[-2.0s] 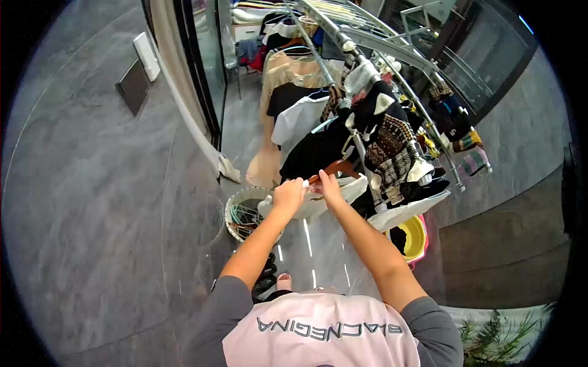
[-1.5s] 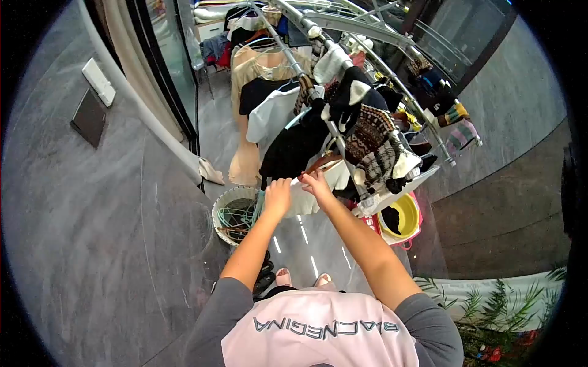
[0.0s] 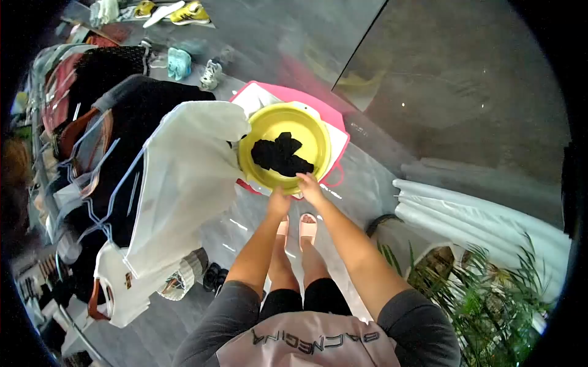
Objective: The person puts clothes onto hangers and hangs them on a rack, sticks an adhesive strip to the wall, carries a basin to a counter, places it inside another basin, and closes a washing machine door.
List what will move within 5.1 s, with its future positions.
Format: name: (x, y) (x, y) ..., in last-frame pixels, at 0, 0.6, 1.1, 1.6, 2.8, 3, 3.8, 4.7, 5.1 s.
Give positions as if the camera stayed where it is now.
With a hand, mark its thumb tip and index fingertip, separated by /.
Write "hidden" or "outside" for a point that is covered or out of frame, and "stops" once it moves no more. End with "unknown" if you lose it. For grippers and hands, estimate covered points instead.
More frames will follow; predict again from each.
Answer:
black shirt: (280, 155) (280, 150) (281, 202) (186, 362) outside outside outside outside outside
left hand: (289, 196)/(282, 183) (276, 155)/(270, 156) (237, 246)/(257, 221) outside/(164, 353) outside outside outside outside outside
right hand: (298, 184)/(297, 174) (281, 152)/(288, 149) (322, 180)/(304, 170) (183, 364)/(159, 349) unknown

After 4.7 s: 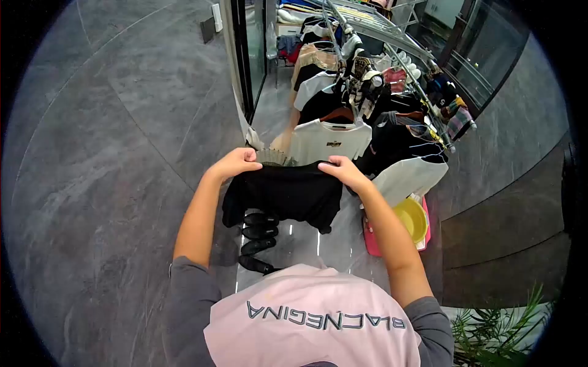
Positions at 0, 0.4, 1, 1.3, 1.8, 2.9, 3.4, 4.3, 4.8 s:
black shirt: (283, 195) (284, 191) (267, 206) (263, 199) (242, 167) (260, 184) (251, 175) (267, 184) (336, 218)
pale green hanger: hidden hidden hidden hidden hidden (271, 165) (267, 144) (282, 123) (353, 153)
left hand: (261, 167)/(248, 162) (236, 173)/(233, 167) (235, 193)/(235, 176) (257, 189)/(262, 181) (228, 167)/(233, 159) (255, 182)/(258, 182) (260, 178)/(260, 176) (254, 179)/(254, 173) (310, 210)/(308, 208)
right hand: (322, 167)/(330, 170) (331, 167)/(330, 160) (304, 179)/(297, 175) (272, 181)/(268, 182) (246, 171)/(243, 172) (282, 163)/(283, 163) (278, 164)/(280, 167) (284, 169)/(282, 163) (341, 201)/(342, 196)

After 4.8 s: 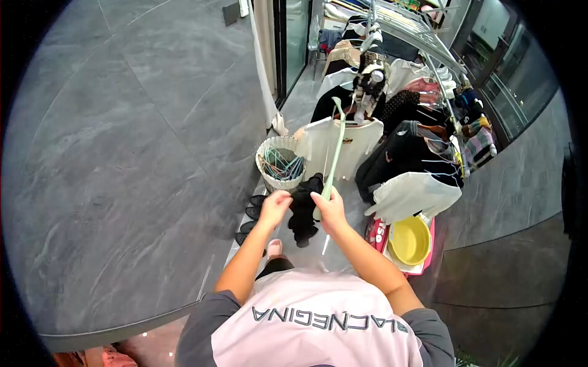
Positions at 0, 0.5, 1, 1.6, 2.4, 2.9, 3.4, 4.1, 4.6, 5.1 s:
black shirt: (305, 209) (314, 232) (271, 213) (296, 209) (296, 190) (306, 173) (335, 177) (336, 186) (328, 171) (318, 192)
pale green hanger: (338, 147) (364, 184) (325, 208) (321, 193) (352, 190) (345, 171) (398, 160) (410, 188) (415, 165) (399, 183)
left hand: (286, 197)/(286, 194) (286, 182)/(290, 177) (271, 175)/(279, 166) (293, 174)/(316, 166) (284, 134)/(278, 132) (335, 168)/(329, 169) (303, 158)/(293, 141) (294, 89)/(291, 87) (289, 159)/(288, 139) (275, 122)/(278, 120)
right hand: (314, 194)/(318, 189) (354, 243)/(355, 238) (365, 272)/(365, 275) (348, 238)/(347, 238) (381, 260)/(379, 254) (351, 229)/(351, 224) (403, 233)/(400, 227) (417, 246)/(414, 244) (417, 240)/(411, 236) (409, 244)/(407, 242)

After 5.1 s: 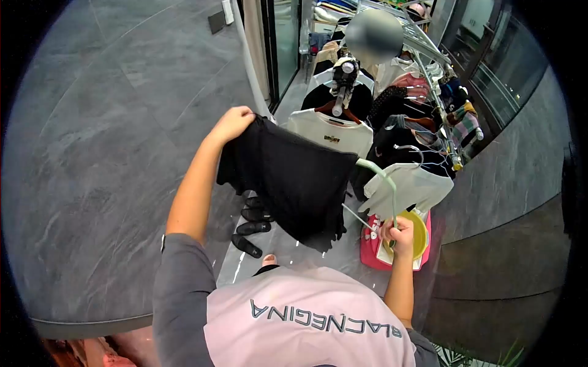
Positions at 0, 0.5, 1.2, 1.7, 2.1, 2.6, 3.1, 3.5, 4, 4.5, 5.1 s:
black shirt: (292, 179) (320, 191) (276, 182) (269, 204) (275, 205) (288, 201) (300, 209) (309, 208) (300, 194) (265, 153) (236, 99)
pale green hanger: (375, 168) (354, 160) (296, 138) (249, 123) (254, 146) (286, 165) (305, 174) (331, 163) (319, 155) (292, 146) (312, 112)
left hand: (251, 117)/(255, 115) (310, 155)/(309, 138) (253, 142)/(249, 138) (208, 144)/(206, 148) (208, 156)/(202, 157) (249, 172)/(241, 171) (264, 182)/(259, 175) (248, 179)/(249, 171) (256, 176)/(254, 174) (286, 171)/(285, 166) (278, 121)/(284, 116)
right hand: (390, 229)/(388, 227) (388, 220)/(380, 217) (311, 192)/(312, 185) (320, 189)/(321, 186) (346, 189)/(345, 177) (331, 173)/(330, 172) (355, 194)/(357, 186) (373, 198)/(373, 194) (352, 195)/(357, 194) (284, 175)/(286, 172) (290, 109)/(289, 115)

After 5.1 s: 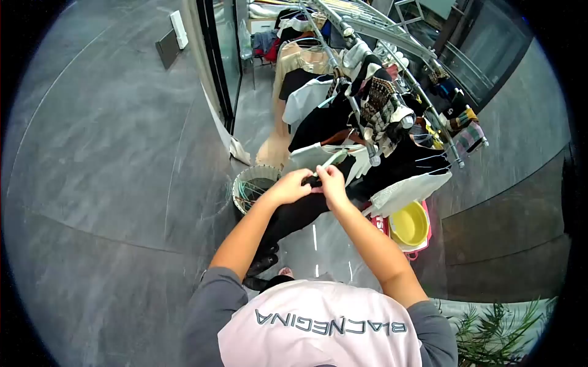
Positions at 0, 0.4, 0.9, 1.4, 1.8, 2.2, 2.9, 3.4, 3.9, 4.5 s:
black shirt: (296, 209) (308, 198) (345, 193) stops
pale green hanger: (334, 158) (346, 159) (352, 159) stops
white remote control: (179, 29) (179, 29) (179, 29) (179, 29) (176, 25) (203, 7) (342, 192) (417, 236) (417, 242) (318, 185)
left hand: (310, 187)/(313, 177) (316, 175)/(321, 165) (289, 169)/(292, 164) (185, 56)/(183, 51) (182, 27)/(177, 30) (192, 17)/(185, 16) (340, 185)/(343, 182) (416, 229)/(418, 223) (415, 236)/(416, 230) (313, 179)/(316, 173)
right hand: (319, 166)/(319, 174) (329, 161)/(328, 167) (288, 162)/(296, 150) (198, 54)/(200, 50) (174, 35)/(180, 28) (194, 14)/(201, 10) (345, 187)/(338, 184) (421, 233)/(415, 230) (420, 237)/(414, 237) (321, 180)/(313, 179)

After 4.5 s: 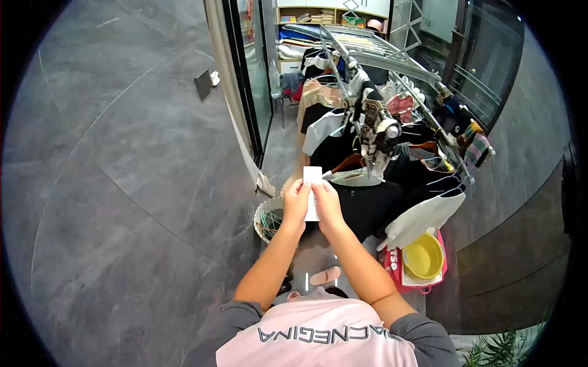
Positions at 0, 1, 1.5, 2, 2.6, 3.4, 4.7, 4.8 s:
white remote control: (312, 189) (298, 168) (252, 152) (227, 81) (217, 92) (220, 101) (215, 99) (215, 99)
left hand: (308, 184)/(312, 180) (293, 162)/(296, 159) (247, 148)/(247, 144) (218, 80)/(221, 70) (217, 75)/(217, 64) (221, 80)/(221, 70) (250, 171)/(250, 166) (251, 174)/(252, 170)
right hand: (314, 184)/(308, 184) (297, 163)/(294, 162) (252, 167)/(257, 150) (227, 94)/(229, 83) (214, 88)/(217, 78) (218, 94)/(220, 84) (251, 160)/(253, 155) (252, 164)/(254, 158)

